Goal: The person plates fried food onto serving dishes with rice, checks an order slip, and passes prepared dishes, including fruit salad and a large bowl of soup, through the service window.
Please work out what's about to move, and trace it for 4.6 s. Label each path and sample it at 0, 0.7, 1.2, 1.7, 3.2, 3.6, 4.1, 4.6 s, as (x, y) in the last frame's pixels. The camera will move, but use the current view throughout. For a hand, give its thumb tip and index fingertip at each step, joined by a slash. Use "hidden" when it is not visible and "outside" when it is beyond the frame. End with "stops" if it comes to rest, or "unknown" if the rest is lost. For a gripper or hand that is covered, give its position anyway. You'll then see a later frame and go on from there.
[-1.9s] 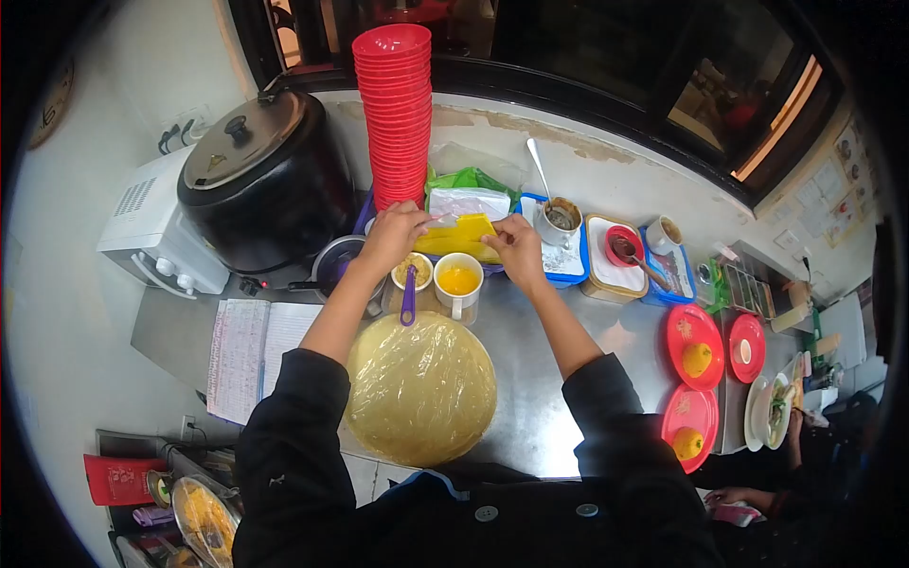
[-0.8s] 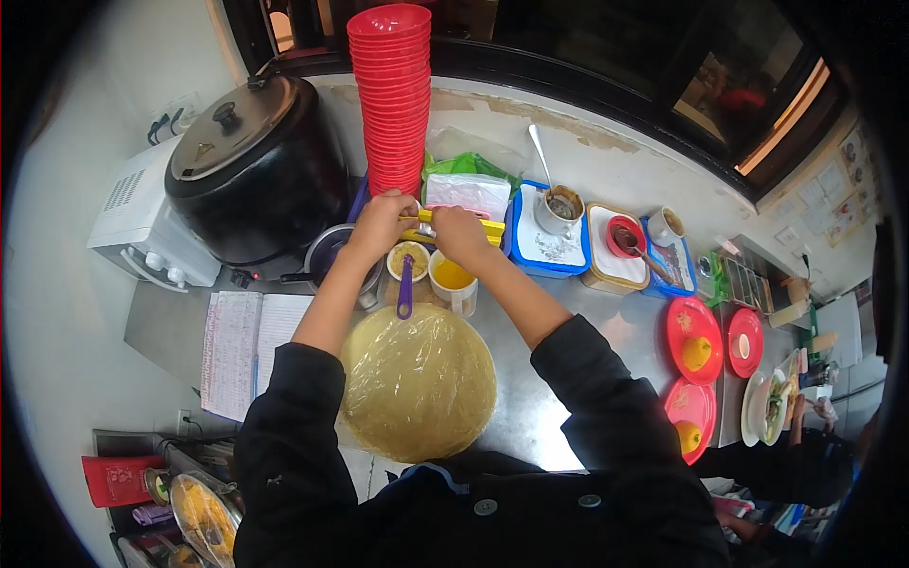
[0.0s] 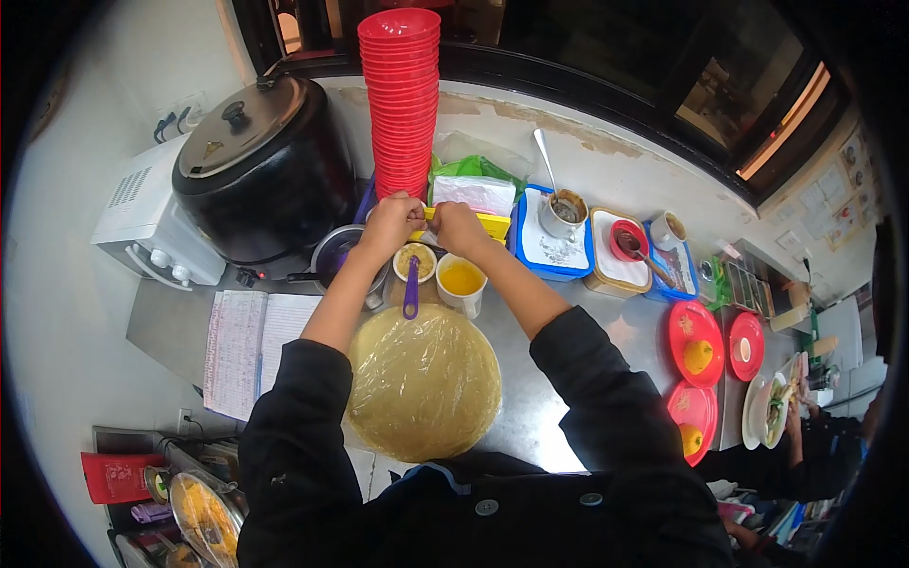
yellow packet of plastic gloves: (474, 224) (472, 243) stops
left hand: (422, 222)/(419, 214) (424, 216)/(424, 205) (688, 321)/(674, 322) outside outside outside outside outside
right hand: (435, 226)/(436, 216) (490, 172)/(490, 148) (718, 386)/(724, 382) outside outside unknown

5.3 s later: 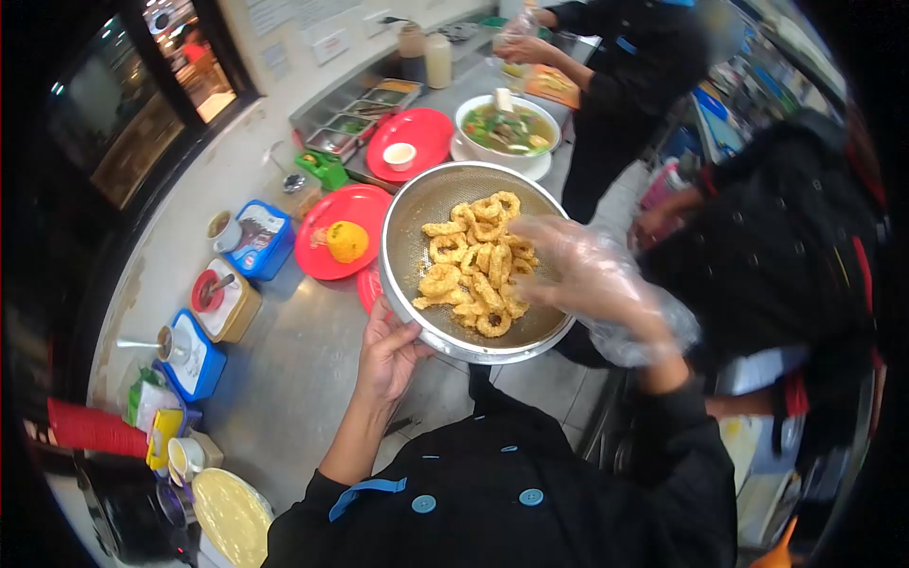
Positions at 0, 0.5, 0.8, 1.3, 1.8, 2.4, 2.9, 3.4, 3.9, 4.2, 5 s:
metal strainer bowl: (480, 263) (420, 172) (404, 146) (377, 138) (351, 167) (366, 140) (366, 137) (359, 139) (344, 155) (356, 146) (352, 153)
fried calamari rings: (476, 264) (418, 196) (403, 169) (384, 161) (353, 181) (376, 166) (377, 165) (368, 168) (347, 177) (364, 174) (389, 106)
left hand: (414, 319)/(407, 293) (386, 224)/(372, 208) (372, 185)/(362, 183) (352, 177)/(343, 174) (319, 210)/(312, 206) (336, 177)/(330, 173) (338, 171)/(331, 170) (331, 176)/(324, 173) (313, 197)/(306, 192) (325, 184)/(317, 180) (323, 192)/(315, 190)
right hand: (534, 280)/(520, 221) (447, 171)/(410, 164) (423, 135)/(398, 123) (401, 83)/(392, 69) (407, 129)/(403, 116) (395, 126)/(377, 116) (409, 136)/(385, 128) (402, 107)/(386, 100) (410, 111)/(418, 107) (368, 122)/(358, 117) (412, 103)/(411, 98)

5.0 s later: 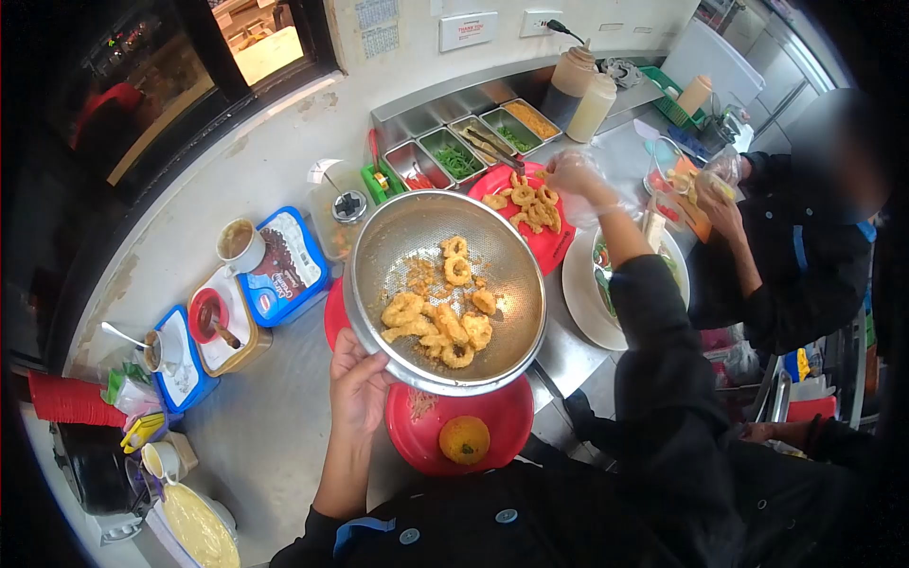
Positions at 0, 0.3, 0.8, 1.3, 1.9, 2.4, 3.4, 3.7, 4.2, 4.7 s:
metal strainer bowl: (445, 291) (442, 289) (449, 288) (431, 292) (444, 293) (430, 289) (411, 291) (417, 293) (406, 294) (428, 292)
fried calamari rings: (528, 203) (528, 203) (528, 203) (528, 203) (528, 203) (528, 203) (504, 212) (502, 212) (511, 211) (524, 211)
left hand: (382, 348)/(371, 335) (377, 344)/(364, 332) (387, 342)/(377, 325) (360, 352)/(351, 326) (380, 344)/(369, 330) (366, 347)/(356, 327) (349, 349)/(335, 336) (351, 350)/(339, 336) (340, 354)/(327, 339) (361, 350)/(351, 335)
right hand: (548, 181)/(548, 166) (547, 180)/(541, 168) (498, 283)/(503, 282) (539, 212)/(547, 210) (470, 348)/(452, 312) (479, 303)/(470, 281) (514, 196)/(514, 187) (513, 201)/(516, 194) (462, 189)/(447, 172) (424, 331)/(402, 299)

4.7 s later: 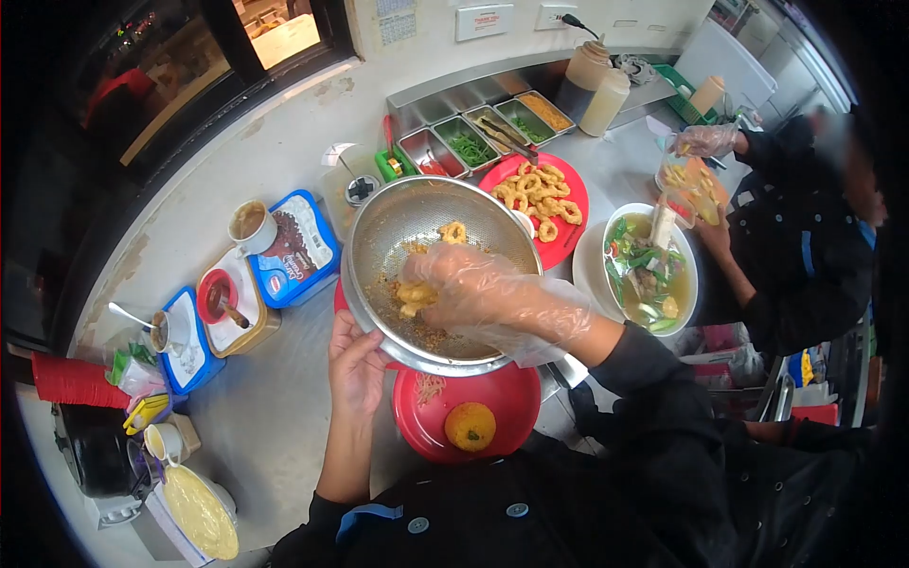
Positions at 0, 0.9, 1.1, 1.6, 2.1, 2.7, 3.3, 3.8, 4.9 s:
metal strainer bowl: (442, 274) (430, 270) (439, 267) (460, 269) (458, 269) (433, 264) (481, 334) outside outside
left hand: (373, 330)/(363, 314) (360, 329)/(344, 314) (364, 330)/(354, 304) (382, 330)/(371, 313) (382, 326)/(370, 311) (358, 326)/(346, 312) (360, 373)/(348, 347) (433, 514)/(461, 478) outside
right hand: (436, 312)/(415, 280) (570, 194)/(581, 186) (569, 187)/(577, 180) (478, 244)/(467, 226) (508, 219)/(508, 211) (551, 178)/(554, 177) (621, 253)/(622, 243) (539, 537)/(543, 531) outside

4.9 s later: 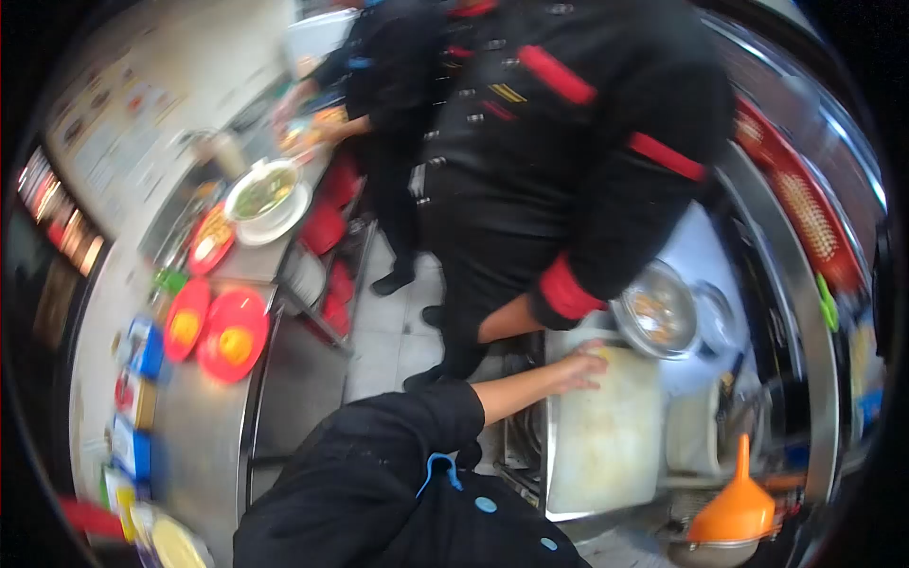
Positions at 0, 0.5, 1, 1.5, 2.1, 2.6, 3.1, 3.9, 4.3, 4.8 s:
pinch of chopped green garnish: hidden hidden hidden hidden hidden hidden hidden (138, 255) (198, 216) (208, 208)
left hand: (606, 358)/(603, 342) (371, 412)/(377, 408) (197, 322)/(199, 315) (177, 229)/(176, 228) (186, 232)/(181, 236) (178, 220)/(174, 221) (173, 232)/(171, 231) (135, 253)/(138, 252) (199, 212)/(197, 217) (208, 202)/(205, 205)
right hand: (557, 476)/(559, 480) (490, 439)/(498, 442) (351, 375)/(357, 369) (251, 247)/(253, 246) (236, 257)/(238, 256) (236, 264)/(236, 262) (220, 280)/(220, 275) (168, 300)/(171, 297) (206, 270)/(207, 268) (222, 252)/(222, 251)

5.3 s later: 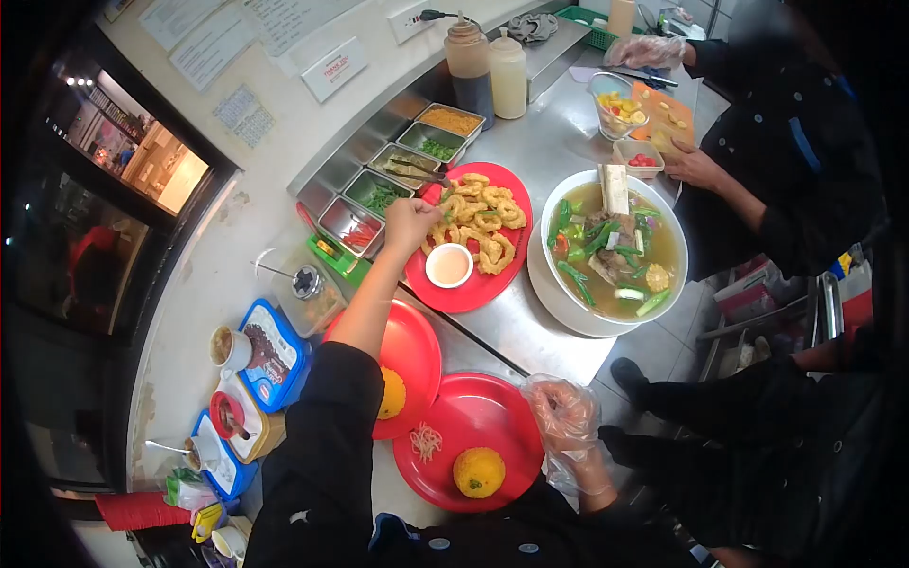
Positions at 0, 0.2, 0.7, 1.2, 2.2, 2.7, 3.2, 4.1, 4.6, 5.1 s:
pinch of chopped green garnish: (440, 213) (474, 233) stops
left hand: (439, 206)/(436, 208) (431, 210)/(427, 212) (381, 190)/(377, 183) (373, 183)/(370, 181) (469, 177)/(467, 168) (482, 158)/(480, 154) (476, 171)/(476, 163) (475, 168)/(468, 166) (459, 191)/(458, 180) (395, 387)/(391, 370)
right hand: (538, 391)/(535, 389) (536, 389)/(533, 386) (541, 388)/(542, 384) (539, 381)/(538, 378) (548, 380)/(548, 378) (557, 375)/(557, 373) (562, 377)/(561, 375) (562, 374)/(561, 374) (564, 374)/(562, 371) (558, 406)/(562, 397)

